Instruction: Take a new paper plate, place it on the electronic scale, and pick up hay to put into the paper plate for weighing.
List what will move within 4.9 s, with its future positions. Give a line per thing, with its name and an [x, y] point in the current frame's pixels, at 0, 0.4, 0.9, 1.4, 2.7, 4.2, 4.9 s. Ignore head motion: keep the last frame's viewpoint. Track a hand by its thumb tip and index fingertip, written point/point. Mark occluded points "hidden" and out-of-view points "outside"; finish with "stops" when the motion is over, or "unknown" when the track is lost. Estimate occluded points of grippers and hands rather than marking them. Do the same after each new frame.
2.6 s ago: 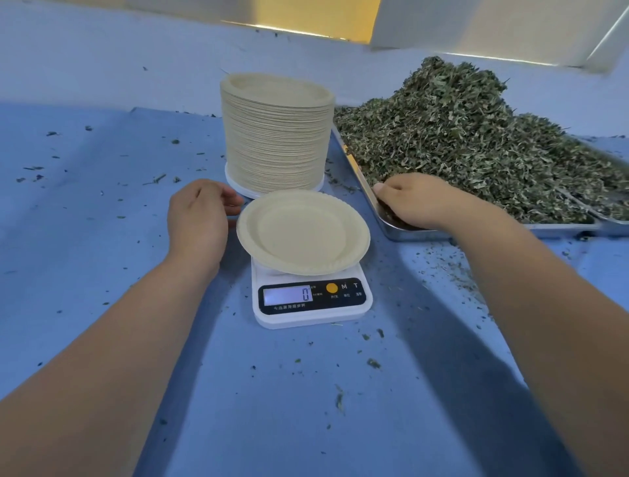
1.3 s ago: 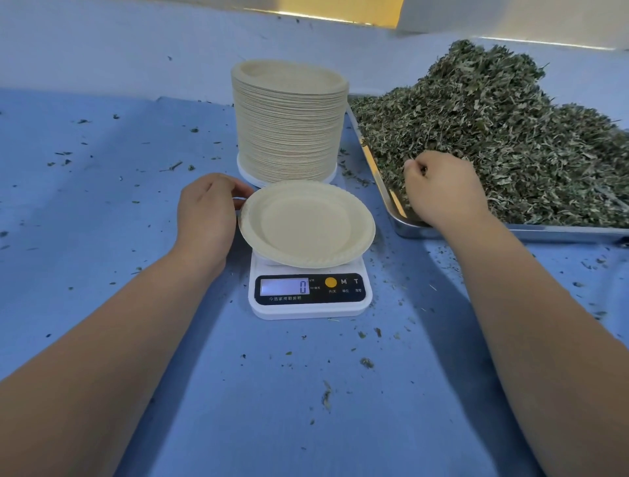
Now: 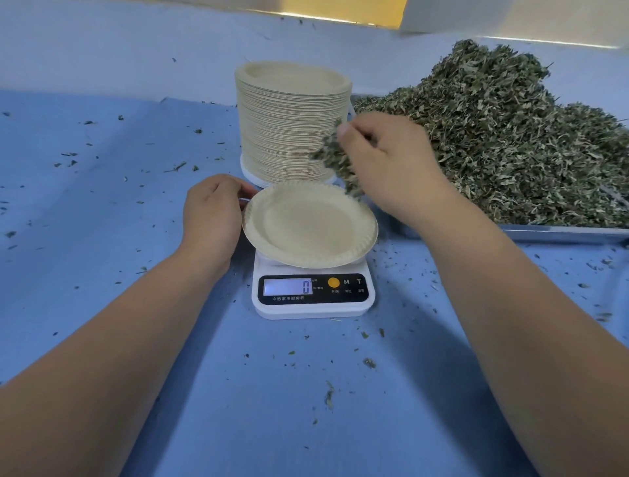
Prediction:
handful of dried green hay: [337, 161] [305, 213] [310, 220] stops
left hand: [230, 195]/[255, 196] [231, 195]/[255, 196] [231, 196]/[254, 196] [230, 195]/[255, 196] [235, 196]/[257, 197] [230, 197]/[252, 198] [235, 201]/[244, 212]
right hand: [345, 123]/[357, 161] [297, 180]/[305, 201] [322, 174]/[310, 176] [403, 187]/[403, 196] [409, 188]/[433, 224] [391, 187]/[418, 221] [258, 162]/[280, 180]

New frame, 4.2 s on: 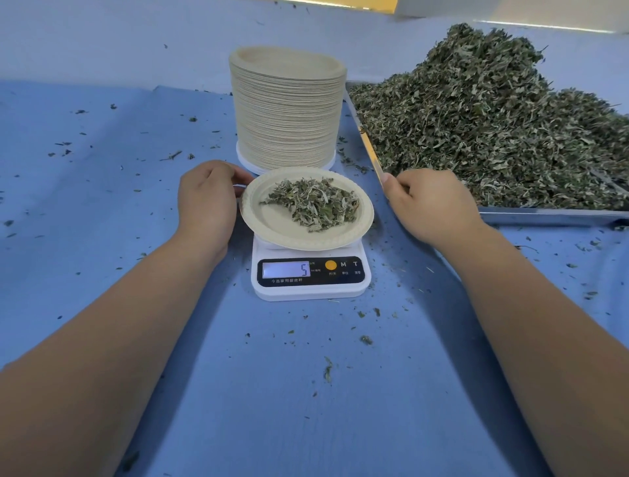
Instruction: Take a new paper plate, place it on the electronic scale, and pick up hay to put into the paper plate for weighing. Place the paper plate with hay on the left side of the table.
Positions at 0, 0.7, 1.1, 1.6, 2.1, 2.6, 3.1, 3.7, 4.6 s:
beige paper plate: [308, 208] [308, 208] [308, 208] [308, 208] [308, 208] [308, 208] [307, 209] [264, 198] outside
left hand: [227, 183]/[249, 184] [232, 187]/[242, 197] [230, 184]/[251, 185] [229, 183]/[253, 187] [239, 176]/[250, 186] [240, 179]/[252, 186] [246, 164]/[266, 168] [195, 146]/[230, 157] outside
right hand: [386, 172]/[413, 205] [255, 147]/[277, 164] [261, 145]/[279, 162] [385, 164]/[383, 176] [397, 179]/[402, 202] [393, 178]/[391, 169] [380, 197]/[371, 204] [289, 242]/[310, 214] outside

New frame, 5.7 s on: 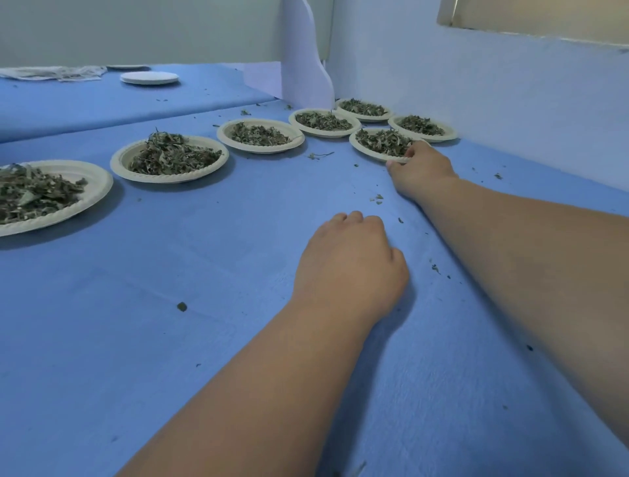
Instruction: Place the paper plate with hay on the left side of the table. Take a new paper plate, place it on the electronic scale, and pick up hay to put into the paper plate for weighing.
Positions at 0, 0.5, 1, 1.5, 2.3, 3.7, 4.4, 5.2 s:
left hand: [377, 233]/[368, 248] [379, 234]/[369, 249] [376, 264]/[366, 267] unknown
right hand: [390, 159]/[406, 157] [404, 191]/[423, 173] [505, 301]/[507, 264] unknown

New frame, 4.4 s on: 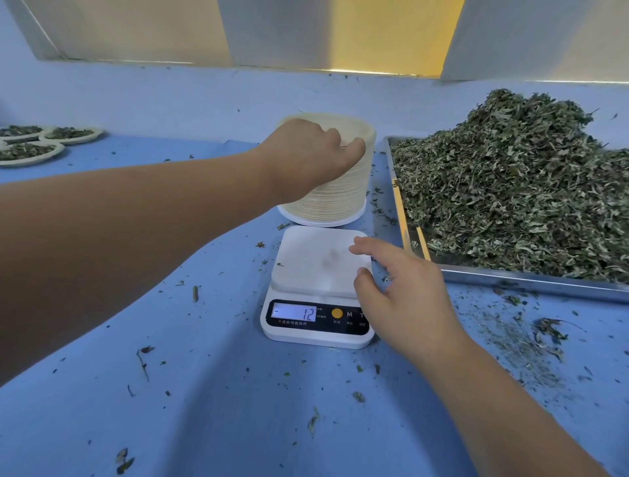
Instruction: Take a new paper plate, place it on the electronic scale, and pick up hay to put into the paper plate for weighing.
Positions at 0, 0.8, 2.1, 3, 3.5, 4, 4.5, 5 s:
beige paper plate: [332, 130] [347, 130] [329, 254] stops
left hand: [303, 154]/[354, 129] [283, 131]/[308, 124] [247, 237]/[267, 220] [258, 238]/[280, 231] [257, 236]/[279, 229] [256, 231]/[273, 223] [261, 226]/[267, 216] [264, 228]/[266, 213]
right hand: [362, 271]/[349, 248] [366, 268]/[353, 240] [391, 243]/[386, 234] [385, 250]/[382, 235] [402, 242]/[394, 229] [422, 215]/[441, 221] [422, 212]/[432, 232] [394, 241]/[424, 267]

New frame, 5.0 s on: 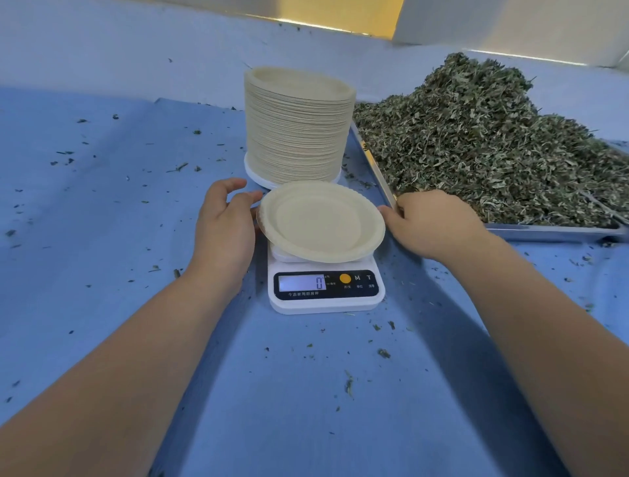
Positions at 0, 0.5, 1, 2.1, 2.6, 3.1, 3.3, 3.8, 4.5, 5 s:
handful of dried green hay: hidden hidden hidden [346, 183] [320, 223] stops
left hand: [251, 197]/[251, 180] [244, 198]/[250, 182] [249, 206]/[250, 185] [235, 203]/[250, 190] [234, 203]/[251, 190] [236, 204]/[253, 191] [236, 204]/[251, 190] [237, 204]/[252, 191] [237, 202]/[257, 191] [239, 204]/[259, 193]
right hand: [381, 204]/[411, 226] [394, 184]/[418, 213] [410, 170]/[425, 205] [344, 138]/[354, 179] [329, 171]/[323, 181] [359, 175]/[346, 165] [339, 188]/[321, 178] [406, 181]/[399, 178] [361, 154]/[373, 155] [359, 164]/[395, 192]

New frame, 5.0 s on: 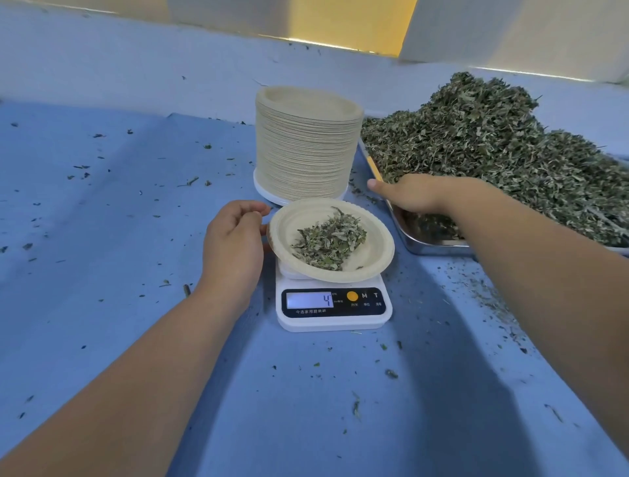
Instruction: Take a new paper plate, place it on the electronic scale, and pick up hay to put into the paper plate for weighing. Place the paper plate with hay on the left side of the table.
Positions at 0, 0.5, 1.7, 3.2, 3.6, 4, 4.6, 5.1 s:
beige paper plate: [331, 240] [331, 240] [331, 240] [331, 240] [331, 240] [331, 240] [261, 224] outside
left hand: [248, 220]/[268, 210] [247, 218]/[267, 208] [246, 219]/[267, 209] [252, 219]/[272, 211] [255, 216]/[278, 212] [263, 212]/[280, 199] [216, 186]/[234, 183] outside
right hand: [366, 180]/[402, 208] [378, 160]/[391, 186] [393, 207]/[429, 236] [344, 174]/[336, 196] [411, 197]/[409, 221] [397, 201]/[393, 213] [306, 227]/[311, 234] [13, 294]/[44, 264]

